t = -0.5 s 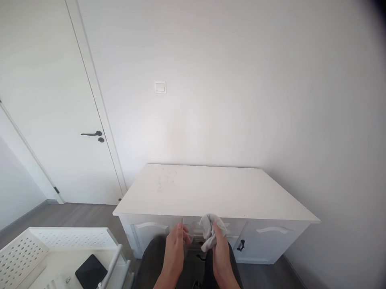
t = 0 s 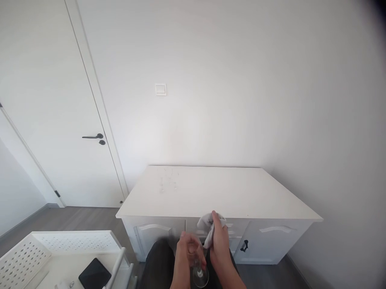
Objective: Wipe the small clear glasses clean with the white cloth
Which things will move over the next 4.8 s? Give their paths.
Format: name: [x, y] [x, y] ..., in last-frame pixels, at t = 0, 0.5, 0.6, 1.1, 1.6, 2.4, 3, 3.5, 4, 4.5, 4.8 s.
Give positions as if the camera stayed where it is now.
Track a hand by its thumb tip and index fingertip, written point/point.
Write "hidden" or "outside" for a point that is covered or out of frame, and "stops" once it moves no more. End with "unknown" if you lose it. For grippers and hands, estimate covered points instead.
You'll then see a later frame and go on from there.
white cloth: [209, 227] [193, 249] [191, 252] [195, 274] [199, 254] [194, 261] [210, 214] [215, 190] [215, 186] stops
small clear stemmed glass: [188, 241] [183, 246] [183, 247] [193, 252] [185, 258] [184, 248] [211, 208] [215, 183] [215, 180] [215, 177] [215, 176]
right hand: [213, 214]/[210, 223] [186, 253]/[185, 231] [189, 257]/[186, 234] [189, 276]/[188, 264] [203, 247]/[196, 243] [188, 264]/[185, 252] [205, 213]/[207, 219] [213, 192]/[216, 192] [213, 188]/[215, 189] [213, 186]/[215, 184] [214, 187]/[220, 185]

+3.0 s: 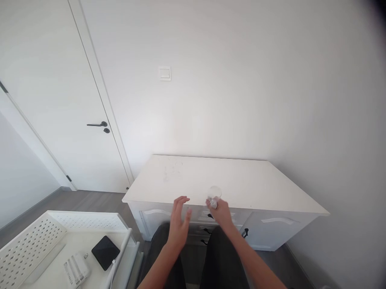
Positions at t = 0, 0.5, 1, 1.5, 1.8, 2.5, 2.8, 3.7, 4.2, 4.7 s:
white cloth: [213, 202] [218, 180] [218, 176] [218, 175] [219, 175] [187, 217] [197, 219] [203, 222] [197, 220] [197, 229]
small clear stemmed glass: [214, 197] [218, 173] [218, 170] [218, 167] [219, 166] [216, 174] stops
small clear stemmed glass: [177, 170] [177, 170] [179, 169] [181, 166] [182, 174] [174, 193] [169, 205] [167, 206] [174, 208] [184, 218]
left hand: [188, 209]/[190, 201] [183, 188]/[183, 190] [183, 176]/[180, 174] [186, 171]/[184, 171] [186, 179]/[186, 184] unknown
right hand: [208, 201]/[209, 207] [216, 181]/[219, 182] [216, 177]/[218, 179] [216, 176]/[218, 175] [217, 177]/[223, 175] [191, 215]/[190, 206] [200, 211]/[199, 209] [208, 221]/[209, 224] [209, 216]/[206, 213] [205, 215]/[201, 218]

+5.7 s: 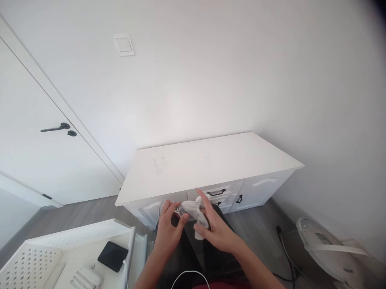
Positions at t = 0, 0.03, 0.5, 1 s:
left hand: [185, 211]/[183, 206] [185, 212]/[183, 207] [185, 213]/[185, 203] [182, 210]/[177, 222]
right hand: [195, 227]/[193, 197] [195, 232]/[192, 198] [199, 210]/[196, 197] [204, 213]/[198, 198]

